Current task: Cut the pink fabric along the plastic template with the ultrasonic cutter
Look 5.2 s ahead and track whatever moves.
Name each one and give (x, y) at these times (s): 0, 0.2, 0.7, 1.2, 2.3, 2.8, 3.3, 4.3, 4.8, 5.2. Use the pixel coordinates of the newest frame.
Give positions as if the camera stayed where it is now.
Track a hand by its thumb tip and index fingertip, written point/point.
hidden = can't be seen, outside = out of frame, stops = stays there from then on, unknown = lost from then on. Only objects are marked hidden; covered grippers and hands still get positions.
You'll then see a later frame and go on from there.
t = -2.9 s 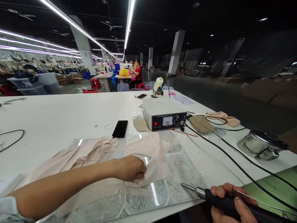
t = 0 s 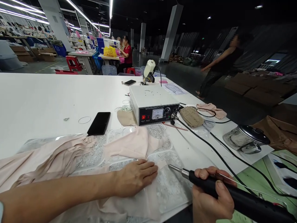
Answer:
black ultrasonic cutter with metal tip: (234, 196) (233, 194) (232, 193) (233, 194) (229, 187) (227, 185) (219, 183) (221, 188) (223, 188) (230, 185)
left hand: (149, 180)/(159, 175) (149, 181)/(158, 176) (150, 181)/(158, 176) (150, 181)/(159, 176) (149, 182)/(158, 177) (150, 182)/(158, 176) (150, 183)/(157, 177) (150, 182)/(156, 177) (151, 181)/(156, 178) (148, 192)/(154, 186)
right hand: (217, 183)/(220, 175) (217, 184)/(219, 175) (216, 183)/(218, 175) (217, 183)/(219, 175) (210, 174)/(214, 172) (207, 172)/(210, 171) (201, 172)/(205, 170) (204, 177)/(206, 175) (205, 176)/(208, 174) (203, 170)/(205, 167)

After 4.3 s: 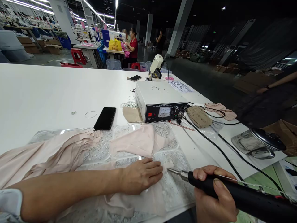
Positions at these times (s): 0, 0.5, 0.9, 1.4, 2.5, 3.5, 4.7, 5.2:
black ultrasonic cutter with metal tip: (234, 194) (237, 194) (245, 192) (261, 211) (255, 217) (248, 215) hidden (233, 199)
pale pink fabric piece: (120, 197) (119, 197) (117, 190) (118, 184) (118, 176) (110, 188) (110, 188) (108, 189)
left hand: (156, 180)/(162, 176) (157, 179)/(162, 176) (154, 190)/(160, 184) (157, 192)/(163, 185) (158, 195)/(162, 187) (164, 205)/(165, 187) (177, 220)/(172, 188) outside/(175, 187)
right hand: (215, 181)/(217, 178) (217, 179)/(220, 178) (215, 174)/(216, 170) (227, 186)/(230, 182) (231, 197)/(236, 192) (228, 201)/(229, 192) unknown

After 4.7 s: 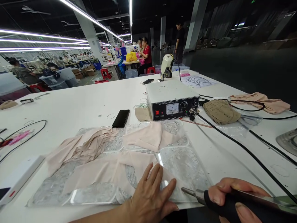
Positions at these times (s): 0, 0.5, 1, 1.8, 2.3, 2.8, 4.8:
black ultrasonic cutter with metal tip: hidden (238, 196) (226, 183) (217, 177) (211, 175) (220, 190) hidden
left hand: (179, 211)/(176, 180) (180, 215)/(178, 179) (181, 216)/(177, 179) (182, 219)/(176, 179) (180, 219)/(176, 180) (170, 215)/(172, 189) (164, 205)/(163, 178)

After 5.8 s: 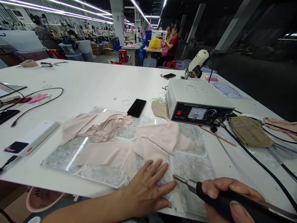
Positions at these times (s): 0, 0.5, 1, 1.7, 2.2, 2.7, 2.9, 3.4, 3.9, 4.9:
black ultrasonic cutter with metal tip: (236, 206) (232, 202) (231, 198) (232, 190) outside outside outside outside outside outside
pale pink fabric piece: (131, 157) (131, 156) (131, 156) (131, 156) (132, 155) (142, 153) (144, 157) (141, 157) (141, 154) (141, 152)
left hand: (171, 209)/(174, 184) (170, 209)/(175, 183) (171, 209)/(174, 183) (171, 210)/(174, 183) (162, 166)/(167, 167) (178, 159)/(179, 157) (172, 175)/(176, 175) (185, 175)/(189, 178) (187, 177)/(189, 178) (185, 180)/(185, 183)
right hand: (231, 195)/(235, 192) (224, 189)/(230, 187) (219, 186)/(224, 187) (212, 176)/(218, 177) unknown

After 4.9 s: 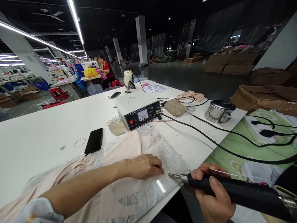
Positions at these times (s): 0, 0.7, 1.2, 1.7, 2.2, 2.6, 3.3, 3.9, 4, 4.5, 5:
black ultrasonic cutter with metal tip: (233, 190) (225, 187) (224, 188) (221, 187) (221, 186) (221, 186) (217, 183) (217, 185) (217, 184) (220, 185) (217, 181)

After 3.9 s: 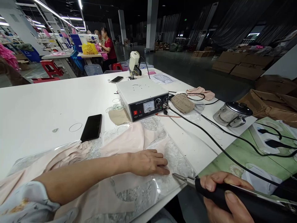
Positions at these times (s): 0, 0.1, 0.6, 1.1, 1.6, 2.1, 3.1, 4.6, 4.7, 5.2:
black ultrasonic cutter with metal tip: (238, 200) (237, 199) (242, 202) (237, 196) (232, 187) (232, 188) (233, 184) (222, 171) (219, 169) (227, 174)
pale pink fabric piece: (117, 181) (117, 181) (116, 179) (116, 180) (116, 180) (116, 177) (114, 175) (115, 174) (114, 174) (113, 176)
left hand: (161, 170)/(166, 173) (161, 170)/(166, 173) (161, 171)/(167, 172) (159, 169)/(166, 170) (159, 170)/(166, 169) (160, 170)/(166, 169) (159, 168)/(164, 165) (154, 168)/(164, 165) (154, 168)/(164, 165) (153, 167)/(162, 164)
right hand: (225, 187)/(227, 185) (222, 187)/(225, 185) (223, 187)/(224, 183) (219, 183)/(221, 179) (213, 175)/(214, 171) (207, 170)/(210, 171) (207, 168)/(208, 166) (196, 154)/(197, 153) (195, 153)/(196, 152) (201, 156)/(201, 155)

